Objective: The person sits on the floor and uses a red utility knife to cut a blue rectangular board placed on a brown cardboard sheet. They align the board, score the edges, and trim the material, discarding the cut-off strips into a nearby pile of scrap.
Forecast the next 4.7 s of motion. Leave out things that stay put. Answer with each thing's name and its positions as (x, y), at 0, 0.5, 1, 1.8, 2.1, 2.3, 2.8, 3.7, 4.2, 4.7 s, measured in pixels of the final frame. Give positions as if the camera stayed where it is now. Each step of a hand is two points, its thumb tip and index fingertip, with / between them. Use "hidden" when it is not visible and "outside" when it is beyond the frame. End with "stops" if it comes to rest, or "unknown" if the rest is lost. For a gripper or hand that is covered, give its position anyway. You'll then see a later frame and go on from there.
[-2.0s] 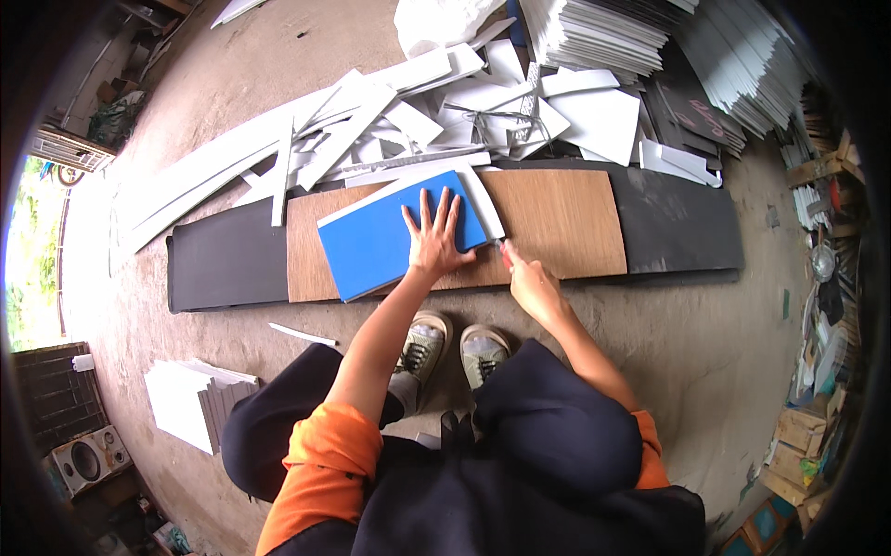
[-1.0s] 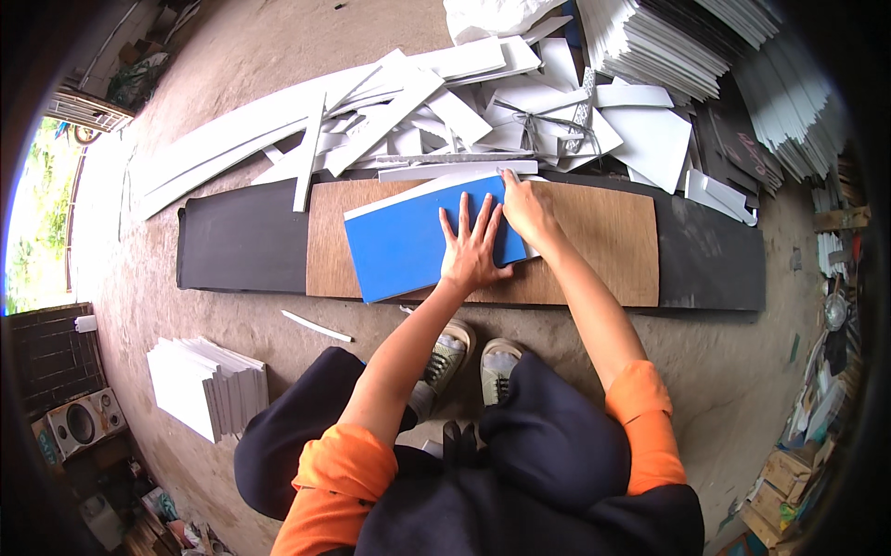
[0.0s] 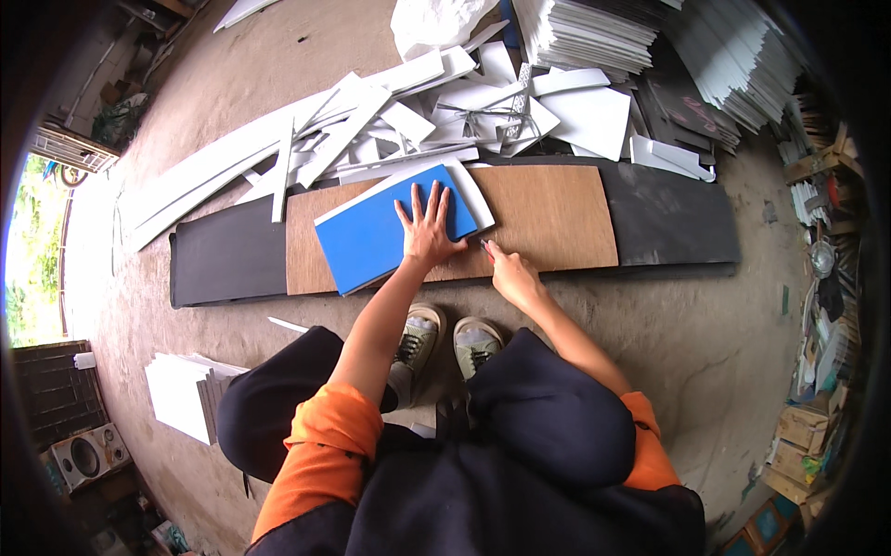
blue rectangular board: (390, 229) (392, 231) (394, 232) (382, 248) (365, 214) (371, 213) (380, 213) (420, 258) stops
white foam board: (466, 192) (462, 198) (467, 200) (447, 205) (351, 174) (360, 178) (366, 183) (375, 196) (380, 186) (380, 188)
red utility knife: (489, 250) (522, 192) (541, 212) (541, 212) (541, 212) (541, 212) (541, 212) (536, 207) (539, 200) (508, 183)
left hand: (463, 243)/(445, 189) (440, 178)/(415, 162) (446, 175)/(425, 163) (430, 190)/(404, 176) (449, 168)/(424, 150) (455, 180)/(434, 158) (433, 178)/(433, 161) (423, 169)/(434, 154) (441, 156)/(446, 142) (449, 155)/(445, 143)
right hand: (499, 262)/(494, 242) (529, 212)/(536, 205) (503, 196)/(509, 184) (449, 153)/(440, 167) (472, 145)/(469, 141) (478, 163)/(476, 156) (460, 207)/(480, 179) (506, 216)/(521, 198) (540, 214)/(548, 205) (512, 203)/(520, 194)

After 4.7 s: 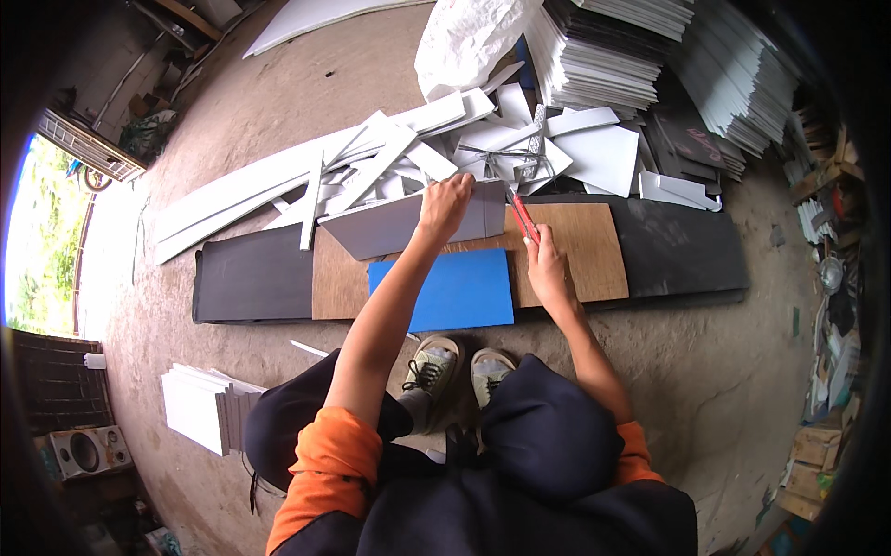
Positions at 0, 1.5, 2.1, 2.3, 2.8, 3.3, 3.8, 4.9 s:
white foam board: (406, 222) (405, 223) (406, 224) (408, 224) (399, 223) (399, 223) (407, 217) (432, 233)
red utility knife: (525, 220) (499, 213) (498, 220) (495, 218) (491, 247) (545, 243) (528, 233) (536, 233)
left hand: (470, 193)/(467, 182) (470, 192)/(469, 182) (470, 193)/(469, 185) (473, 194)/(472, 187) (467, 193)/(469, 181) (464, 196)/(465, 179) (377, 199)/(386, 185) (385, 292)/(369, 279)
right hand: (529, 239)/(536, 230) (506, 235)/(515, 234) (506, 242)/(512, 237) (506, 240)/(510, 235) (495, 261)/(504, 261) (543, 255)/(550, 254) (521, 241)/(523, 237) (502, 281)/(521, 257)

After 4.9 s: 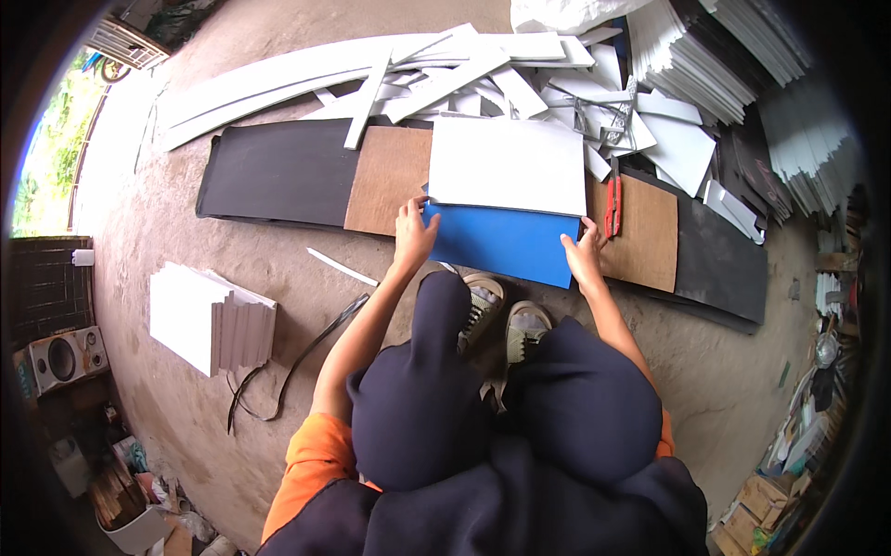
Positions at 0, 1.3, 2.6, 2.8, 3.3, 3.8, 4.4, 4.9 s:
blue rectangular board: (501, 243) (508, 184) (522, 173) (518, 142) (511, 179) (521, 205) stops
white foam board: (507, 165) (508, 138) (524, 145) (566, 137) (574, 168) (581, 222) (564, 244) (566, 243)
left hand: (438, 215)/(422, 196) (453, 187)/(425, 161) (453, 162)/(434, 129) (499, 118)/(500, 83) (536, 155)/(544, 117) (488, 195)/(470, 137) (489, 178)/(467, 146) (490, 180)/(472, 149)
right hand: (564, 237)/(587, 219) (579, 187)/(593, 171) (589, 195)/(608, 183) (616, 179)/(643, 146) (563, 165)/(581, 133) (579, 146)/(581, 131) (540, 186)/(561, 161) (543, 185)/(564, 157)

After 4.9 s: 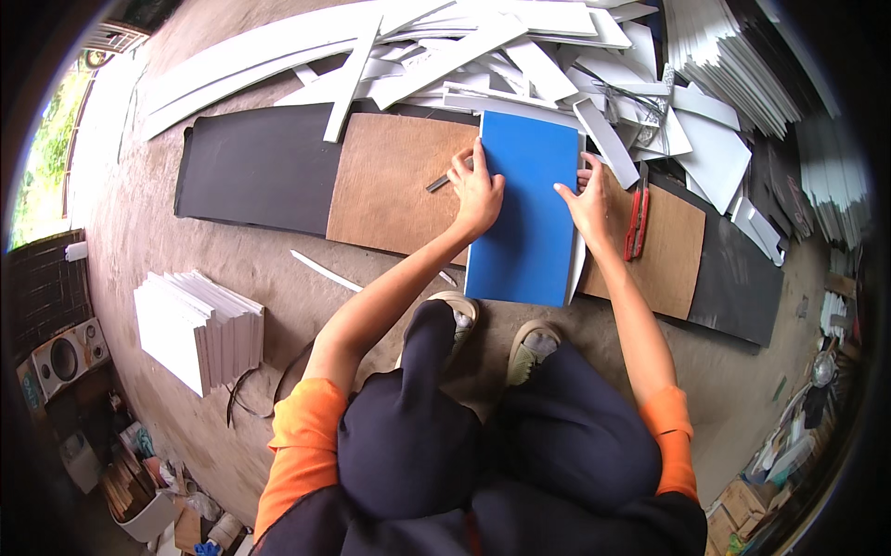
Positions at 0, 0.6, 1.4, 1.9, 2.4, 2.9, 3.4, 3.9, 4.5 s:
blue rectangular board: (525, 208) (524, 210) (522, 207) (524, 215) (522, 209) (529, 207) (526, 194) stops
white foam board: (578, 257) (578, 260) (574, 256) (572, 268) (572, 258) (582, 223) (580, 208) (583, 203) (581, 235)
red utility knife: (638, 218) (638, 218) (638, 218) (638, 218) (638, 218) (639, 198) (635, 223) (615, 187) (575, 131)
left hand: (495, 179)/(474, 141) (494, 298)/(474, 223) (501, 225)/(479, 168) (534, 144)/(517, 116) (523, 238)/(533, 222) (529, 302)/(558, 249) (536, 292)/(561, 235) (538, 287)/(559, 220) (540, 289)/(558, 220)
right hand: (556, 187)/(584, 156) (555, 181)/(580, 152) (551, 183)/(576, 154) (548, 188)/(575, 158) (551, 187)/(574, 159) (621, 206)/(643, 196) (630, 222)/(618, 223) (606, 196)/(611, 168) (580, 147)/(580, 117)

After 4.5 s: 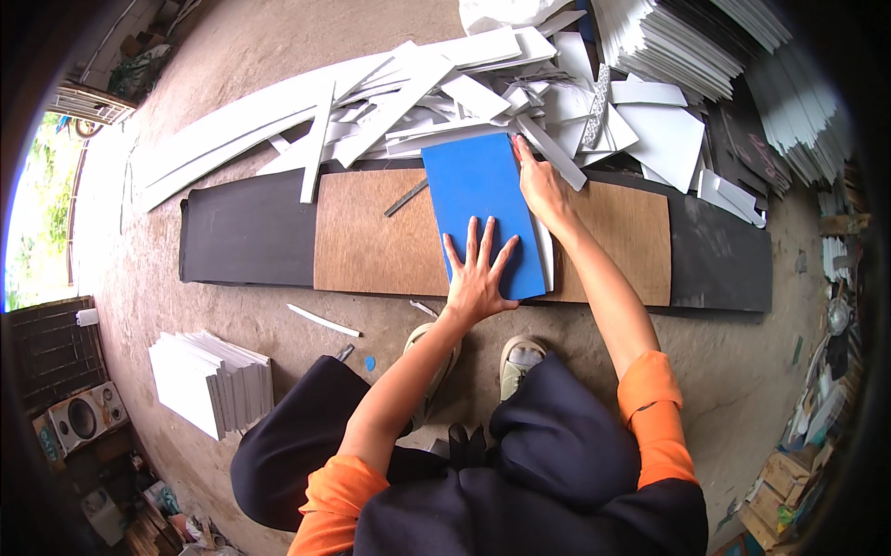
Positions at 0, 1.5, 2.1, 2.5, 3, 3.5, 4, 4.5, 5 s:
blue rectangular board: (482, 215) (493, 222) (489, 214) (486, 216) (490, 218) (497, 228) (500, 227) (494, 224) (386, 237)
white foam board: (544, 247) (540, 222) (548, 254) (547, 252) (529, 185) (540, 217) (544, 217) (532, 190) (518, 218)
red utility knife: (518, 152) (550, 199) (519, 149) (516, 148) (534, 213) (550, 289) (591, 234) (589, 245) hidden
left hand: (515, 305)/(518, 237) (512, 300)/(517, 233) (516, 306)/(520, 235) (516, 305)/(518, 236) (516, 298)/(517, 235) (515, 294)/(519, 234) (536, 271)/(513, 227) (536, 236)/(506, 200) (436, 224)/(429, 200)
right hand: (530, 166)/(526, 138) (561, 222)/(555, 190) (525, 168)/(528, 137) (521, 160)/(522, 137) (539, 221)/(538, 211) (557, 312)/(556, 281) (596, 256)/(601, 249) (544, 233)/(558, 208) (560, 219)/(579, 192)

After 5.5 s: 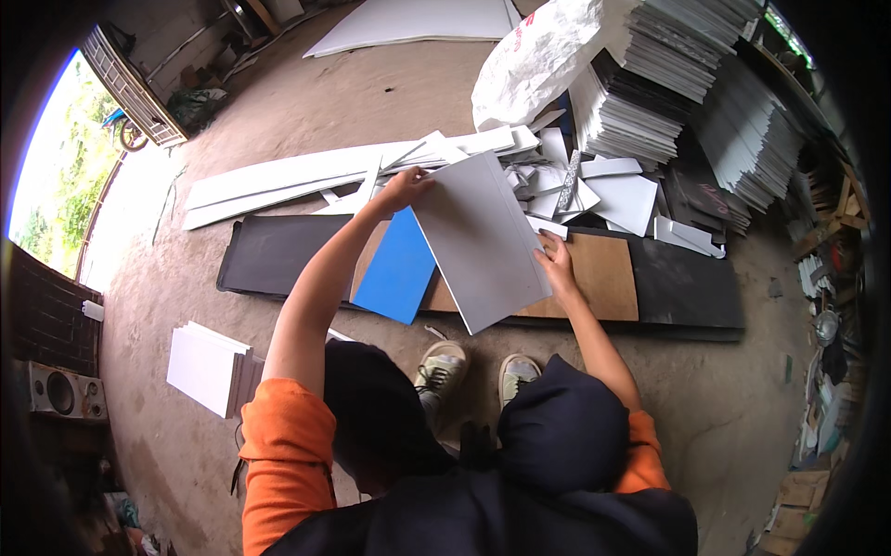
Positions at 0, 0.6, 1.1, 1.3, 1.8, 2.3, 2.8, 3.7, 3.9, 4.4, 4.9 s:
white foam board: (480, 242) (474, 248) (490, 216) (497, 220) (508, 222) (501, 225) stops
red utility knife: hidden (560, 265) (588, 206) (592, 193) (582, 185) (555, 198) (558, 199) (551, 206) (551, 206) (550, 217) (549, 216)
left hand: (432, 183)/(423, 178) (423, 207)/(413, 204) (459, 175)/(457, 161) (477, 183)/(477, 163) (523, 174)/(523, 154) (515, 171)/(521, 155) (515, 175)/(523, 155) (520, 180)/(522, 167) (530, 185)/(529, 171) stops
right hand: (533, 250)/(541, 230) (562, 285)/(570, 275) (587, 221)/(582, 218) (592, 203)/(592, 209) (579, 201)/(585, 201) (558, 214)/(566, 218) (559, 218)/(565, 218) (554, 224)/(563, 224) (554, 225)/(560, 224) (553, 233)/(558, 232) (554, 232)/(557, 231)

